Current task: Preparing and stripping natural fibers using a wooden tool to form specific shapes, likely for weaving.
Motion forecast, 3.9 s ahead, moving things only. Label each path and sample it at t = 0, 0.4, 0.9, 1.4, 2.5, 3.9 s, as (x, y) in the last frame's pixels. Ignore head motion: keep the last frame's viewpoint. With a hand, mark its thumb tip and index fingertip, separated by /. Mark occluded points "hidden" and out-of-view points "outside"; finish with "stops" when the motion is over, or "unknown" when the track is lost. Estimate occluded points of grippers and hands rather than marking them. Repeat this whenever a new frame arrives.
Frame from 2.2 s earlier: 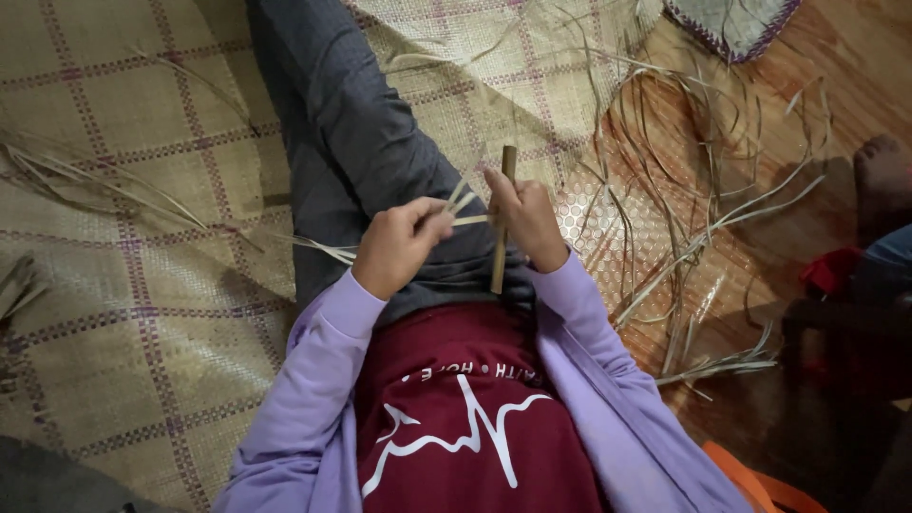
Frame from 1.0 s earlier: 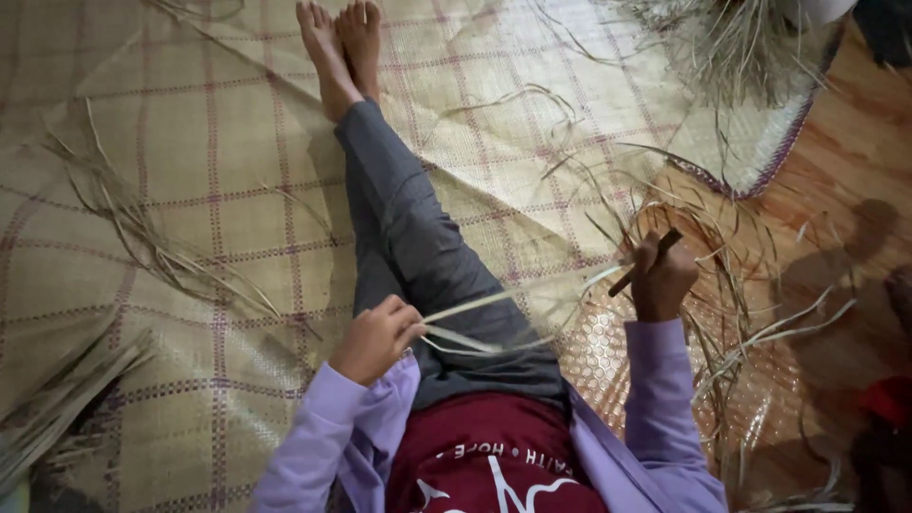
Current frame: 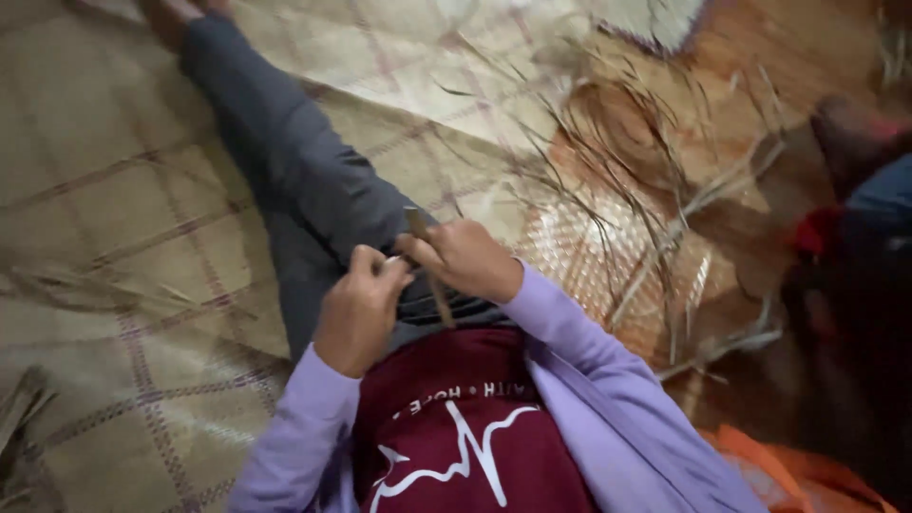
brown wooden stick tool: (429, 268) (430, 272) (521, 227) (487, 222) (460, 246) (529, 220)
bunch of pale fiber strips: (399, 264) (408, 283) (366, 258) (404, 234) (433, 246) (417, 232)
left hand: (407, 279)/(405, 274) (404, 289)/(407, 280) (208, 298)/(223, 291) (379, 229)/(386, 215) (426, 252)/(434, 252) (409, 245)/(402, 260)
right hand: (415, 246)/(417, 249) (401, 245)/(436, 269) (497, 200)/(501, 211) (461, 195)/(496, 226) (447, 220)/(451, 241) (506, 197)/(509, 216)

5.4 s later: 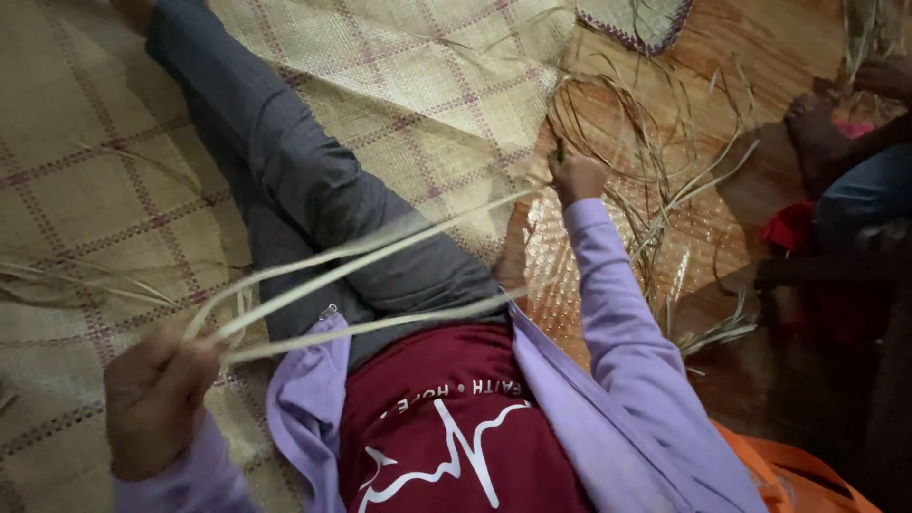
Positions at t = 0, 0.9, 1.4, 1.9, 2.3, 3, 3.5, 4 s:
brown wooden stick tool: (560, 160) (442, 240) (475, 203) (597, 152) (445, 279) (460, 275) (458, 265) (465, 263)
bunch of pale fiber strips: (335, 278) (425, 288) (408, 297) (361, 290) (434, 309) (435, 287) (423, 281) (428, 275)
left hand: (220, 345)/(225, 369) (436, 295)/(415, 322) (376, 349)/(378, 359) (210, 415)/(205, 428) (429, 311)/(425, 309) (435, 301)/(424, 301) (425, 288)/(420, 293) (423, 287)/(424, 271)
right hand: (545, 152)/(563, 181) (412, 222)/(448, 241) (456, 171)/(474, 199) (587, 132)/(597, 150) (424, 269)/(433, 259) (430, 237)/(454, 277) (427, 236)/(455, 274) (433, 224)/(453, 259)

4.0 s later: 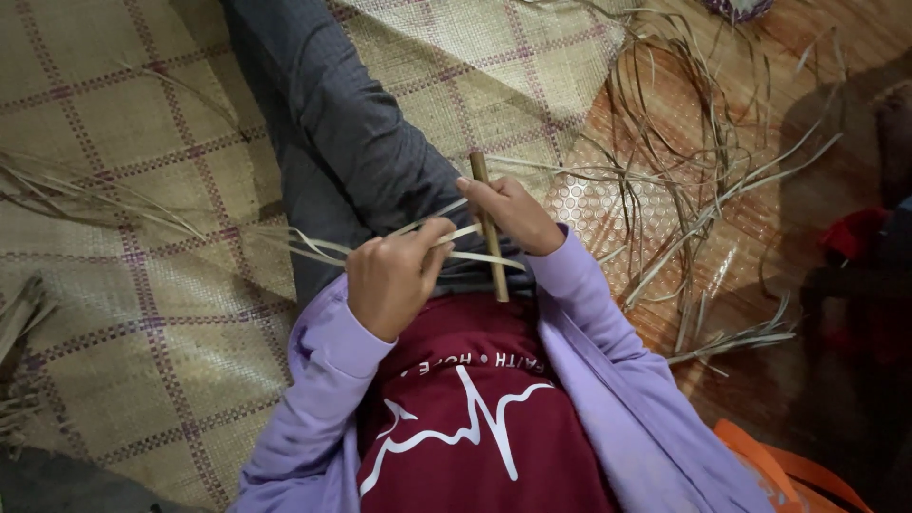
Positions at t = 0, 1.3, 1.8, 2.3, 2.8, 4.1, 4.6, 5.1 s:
brown wooden stick tool: (489, 227) (476, 207) (511, 184) (593, 132) (479, 220) (593, 112) (468, 261) (444, 251)
bunch of pale fiber strips: (449, 237) (432, 253) (421, 258) (369, 264) (447, 249) (402, 279) (428, 254) (423, 260)
left hand: (444, 249)/(446, 232) (430, 270)/(420, 295) (350, 287)/(353, 317) (231, 312)/(224, 321) (439, 252)/(405, 284) (339, 322)/(323, 347) (435, 269)/(417, 281) (431, 272)/(403, 298)
right hand: (459, 182)/(477, 222) (453, 169)/(480, 210) (492, 143)/(507, 185) (592, 91)/(607, 87) (506, 155)/(468, 209) (593, 81)/(604, 79) (453, 201)/(438, 252) (416, 219)/(422, 235)

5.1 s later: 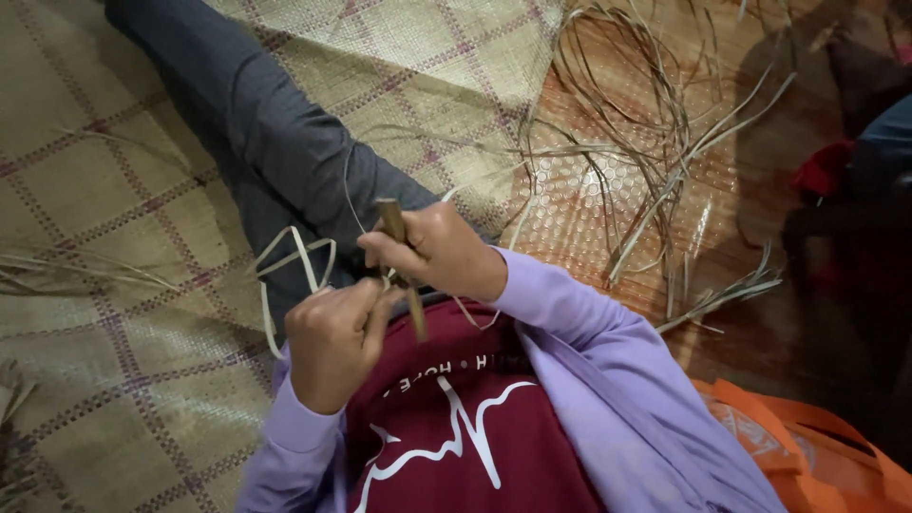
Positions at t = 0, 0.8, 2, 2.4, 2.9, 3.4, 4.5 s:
brown wooden stick tool: (405, 268) (566, 87) (493, 156) (563, 116) (401, 288) (423, 222) (566, 147)
bunch of pale fiber strips: (385, 281) (360, 261) (370, 256) (356, 257) (377, 284) (370, 257) (367, 215)
left hand: (395, 291)/(371, 321) (271, 334)/(270, 340) (327, 311)/(315, 336) (262, 338)/(271, 345) (366, 313)/(358, 324) (366, 267)/(355, 274) (260, 251)/(257, 266)
right hand: (369, 241)/(381, 255) (558, 38)/(563, 51) (476, 117)/(479, 130) (557, 76)/(558, 106) (370, 261)/(359, 278) (420, 214)/(405, 219) (561, 107)/(577, 120)

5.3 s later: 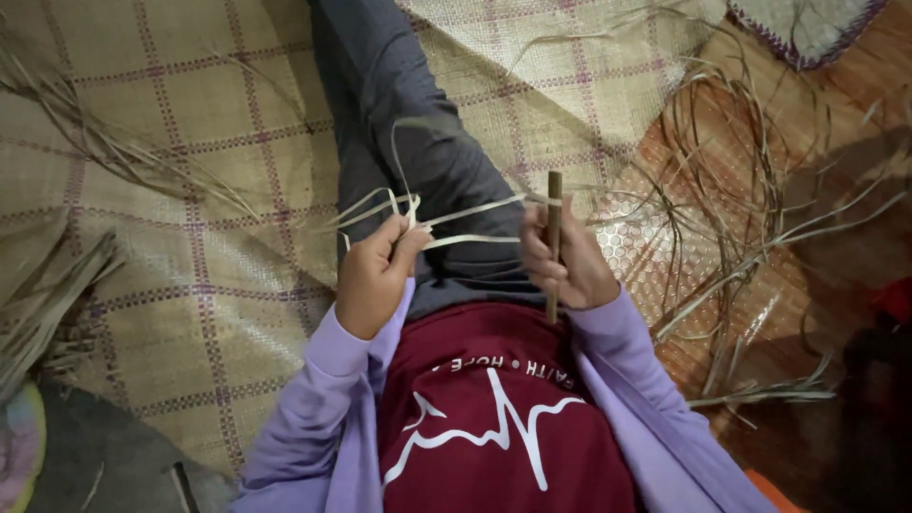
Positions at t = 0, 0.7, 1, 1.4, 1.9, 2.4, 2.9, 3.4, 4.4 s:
brown wooden stick tool: (553, 247) (488, 247) (479, 241) (487, 244) (513, 248) (698, 203) (476, 234) (558, 237) (485, 246)
bunch of pale fiber strips: (435, 224) (449, 240) (451, 244) (455, 250) (461, 256) (438, 213) (442, 223) (447, 221) (448, 202)
left hand: (423, 233)/(424, 256) (464, 255)/(459, 272) (454, 255)/(455, 274) (465, 256)/(464, 270) (458, 259)/(449, 273) (355, 223)/(355, 230) (449, 232)/(442, 247) (403, 225)/(404, 234) (448, 208)/(447, 202)
right hand: (563, 200)/(528, 230) (483, 255)/(494, 259) (470, 239)/(474, 260) (477, 249)/(485, 274) (512, 229)/(532, 269) (733, 148)/(712, 175) (473, 224)/(473, 244) (560, 193)/(566, 227) (478, 217)/(469, 252)

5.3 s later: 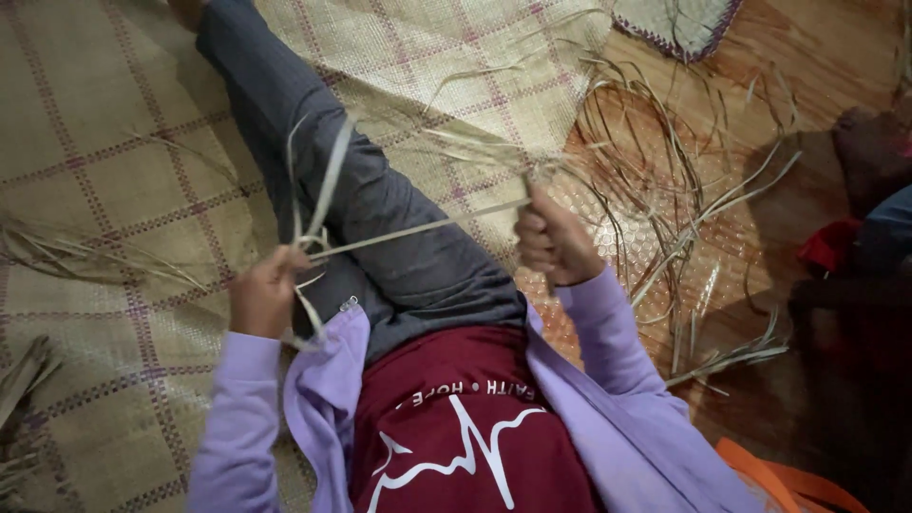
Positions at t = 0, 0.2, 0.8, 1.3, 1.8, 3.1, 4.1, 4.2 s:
brown wooden stick tool: (540, 232) (599, 200) (500, 289) (509, 276) (558, 211) (666, 87) (429, 237) (425, 231)
bunch of pale fiber strips: (363, 239) (355, 233) (368, 270) (477, 289) (338, 137) (434, 218) (403, 249) (402, 252)
left hand: (291, 264)/(299, 265) (274, 260)/(281, 256) (442, 291)/(444, 286) (478, 294)/(474, 291) (173, 105)/(179, 92) (405, 243)/(405, 240) (412, 256)/(411, 257) (404, 258)/(408, 268)
right hand: (540, 178)/(547, 219) (620, 139)/(611, 185) (514, 286)/(463, 270) (490, 253)/(502, 288) (555, 184)/(553, 207) (705, 57)/(647, 51) (406, 216)/(423, 228) (402, 211)/(423, 224)

